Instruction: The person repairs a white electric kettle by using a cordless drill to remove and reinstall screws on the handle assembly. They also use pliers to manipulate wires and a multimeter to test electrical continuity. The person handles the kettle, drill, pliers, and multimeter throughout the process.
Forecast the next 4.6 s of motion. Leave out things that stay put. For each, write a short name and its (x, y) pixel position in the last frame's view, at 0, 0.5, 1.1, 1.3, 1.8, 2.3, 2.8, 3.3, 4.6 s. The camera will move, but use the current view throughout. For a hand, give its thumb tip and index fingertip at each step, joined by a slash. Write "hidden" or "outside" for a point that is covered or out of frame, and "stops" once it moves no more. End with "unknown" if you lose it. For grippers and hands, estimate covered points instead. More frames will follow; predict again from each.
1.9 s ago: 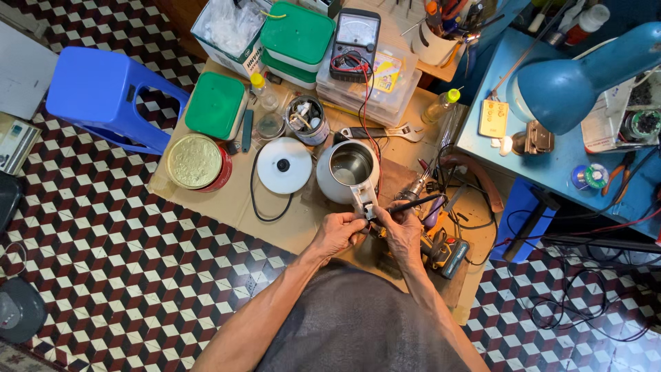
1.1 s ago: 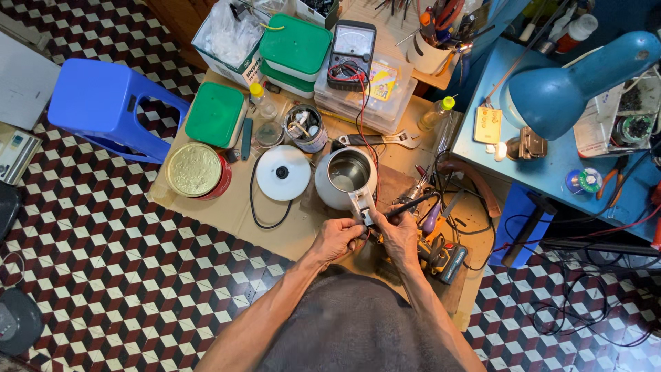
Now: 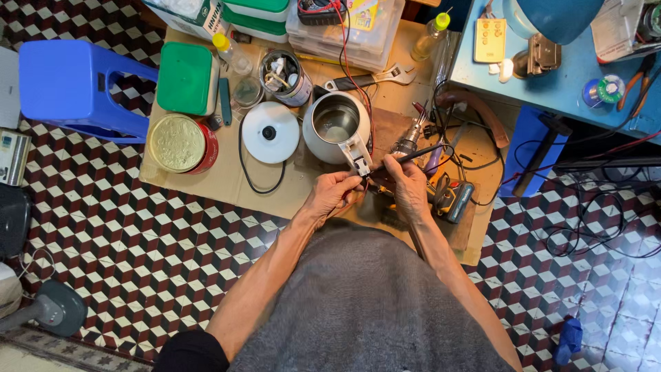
black multimeter probe with lead: (418, 154) (417, 156) (422, 154) (428, 155) (442, 147) stops
left hand: (357, 178)/(361, 188) (357, 179)/(359, 189) (354, 179)/(359, 186) (354, 180)/(357, 189) (347, 183)/(353, 179) (341, 148)/(338, 130) (343, 143)/(343, 138) (346, 147)/(339, 135) (358, 153)/(351, 136)
right hand: (390, 159)/(384, 160) (390, 158)/(382, 162) (396, 156)/(385, 160) (409, 156)/(401, 164) (368, 169)/(374, 156) (359, 164)/(368, 151) (360, 161)/(368, 148) (360, 155)/(368, 140) (367, 163)/(368, 156)

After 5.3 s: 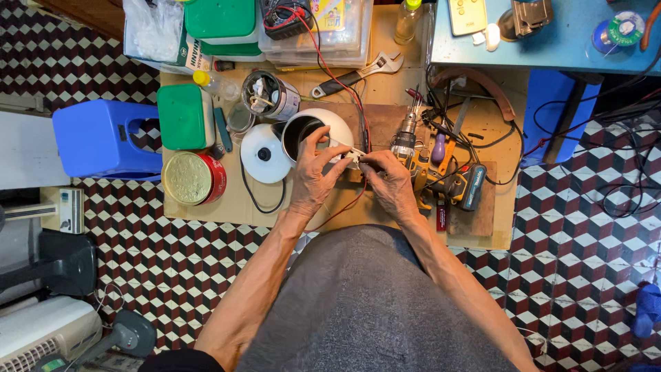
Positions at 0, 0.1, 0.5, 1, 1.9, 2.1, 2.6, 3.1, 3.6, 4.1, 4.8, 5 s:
white electric kettle: (319, 138) (319, 137) (319, 137) (319, 137) (319, 138) (320, 139) (320, 141) (328, 120) (330, 119) (331, 118) stops
left hand: (349, 162)/(346, 148) (346, 161)/(343, 148) (342, 157)/(341, 145) (342, 156)/(340, 146) (334, 154)/(331, 150) (336, 149)/(328, 148) (336, 149)/(327, 148) (355, 94)/(343, 108) (360, 94)/(346, 107) (361, 93)/(346, 106) (377, 89)/(360, 102) (376, 90)/(360, 103)
right hand: (363, 167)/(363, 159) (362, 168)/(362, 160) (362, 170)/(360, 160) (355, 166)/(361, 147) (350, 163)/(352, 147) (350, 163)/(352, 148) (351, 168)/(351, 149) (371, 128)/(373, 112) (373, 130)/(377, 114) (375, 127)/(377, 112) (389, 124)/(391, 113) (390, 122)/(395, 111)

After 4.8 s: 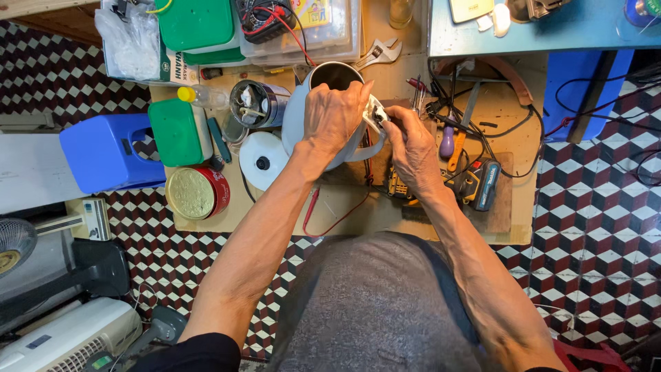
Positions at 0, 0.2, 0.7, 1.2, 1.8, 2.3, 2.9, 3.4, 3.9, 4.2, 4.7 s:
white electric kettle: (326, 116) (328, 116) (327, 117) (333, 114) (332, 112) (329, 121) (329, 135) (331, 133) (330, 130) stops
left hand: (371, 88)/(354, 102) (370, 89)/(355, 105) (356, 79)/(343, 93) (350, 78)/(337, 89) (343, 80)/(333, 93) (342, 101)/(336, 110) (344, 145)/(335, 146) (342, 146)/(329, 154) (341, 146)/(332, 154) (342, 145)/(329, 155) (342, 144)/(336, 153)
right hand: (386, 125)/(389, 113) (387, 124)/(393, 110) (374, 123)/(380, 104) (371, 117)/(378, 95) (363, 118)/(363, 99) (362, 134)/(361, 118) (362, 158)/(368, 133) (375, 162)/(372, 151) (370, 165)/(368, 151) (365, 168)/(364, 152) (362, 171)/(365, 147)

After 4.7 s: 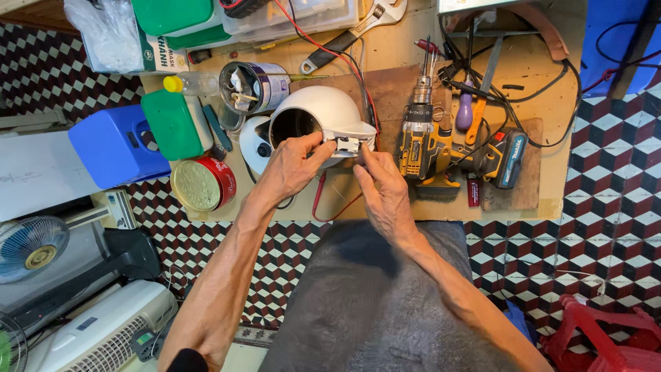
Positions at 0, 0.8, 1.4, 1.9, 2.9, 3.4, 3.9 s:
white electric kettle: (317, 124) (314, 128) (313, 129) (313, 130) (315, 124) (315, 126) (301, 129)
left hand: (332, 144)/(327, 152) (329, 152)/(308, 126) (347, 159)/(343, 138) (346, 157)/(343, 139) (331, 139)/(331, 142) (333, 142)/(331, 138) (317, 135)/(317, 129)
right hand: (357, 172)/(359, 144) (365, 169)/(367, 140) (362, 170)/(359, 143) (367, 169)/(362, 145) (365, 135)/(364, 123) (366, 136)/(364, 122) (395, 127)/(395, 107)

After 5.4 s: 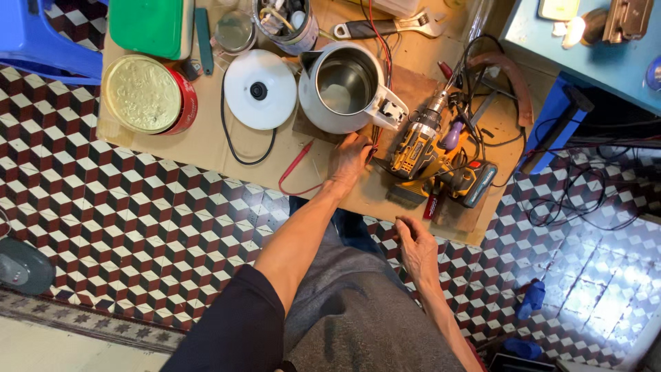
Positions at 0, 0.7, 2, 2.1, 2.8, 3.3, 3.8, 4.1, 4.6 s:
left hand: (372, 147)/(368, 143) (207, 164)/(211, 162) (251, 118)/(265, 115) (282, 122)/(296, 125) (372, 145)/(377, 150) (377, 160)/(380, 160) (349, 164)/(348, 170) (335, 173)/(335, 170) (216, 153)/(220, 157)
right hand: (400, 220)/(398, 216) (336, 200)/(336, 195) (325, 180)/(329, 175) (349, 186)/(352, 180) (452, 172)/(463, 148) (444, 168)/(455, 149) (443, 170)/(453, 151) (444, 167)/(455, 150) (434, 179)/(452, 158)

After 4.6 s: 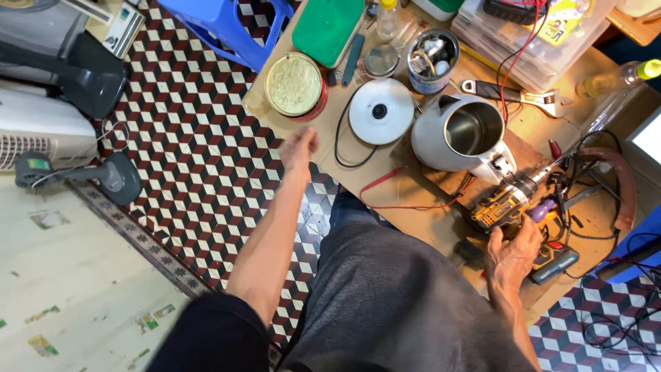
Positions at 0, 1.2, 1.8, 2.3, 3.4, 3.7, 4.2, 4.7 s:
yellow and black cordless drill: (511, 217) (513, 225) (563, 300) (582, 330) (563, 300) (572, 300) (562, 321) (536, 300)
red multimeter probe with lead: (382, 179) (382, 179) (382, 179) (382, 179) (457, 244) (431, 234) (435, 195) (435, 189)
left hand: (311, 128)/(312, 133) (396, 159)/(397, 176) (456, 204)/(445, 214) (484, 240)/(481, 227) (527, 249)/(505, 263) (477, 241)/(453, 244) (476, 205)/(468, 199) (495, 254)/(507, 238)
right hand: (498, 229)/(525, 215) (508, 247)/(533, 221) (524, 320)/(576, 310) (571, 318)/(560, 310) (567, 298)/(547, 277) (582, 307)/(563, 280) (559, 312)/(547, 294) (530, 285)/(510, 283)

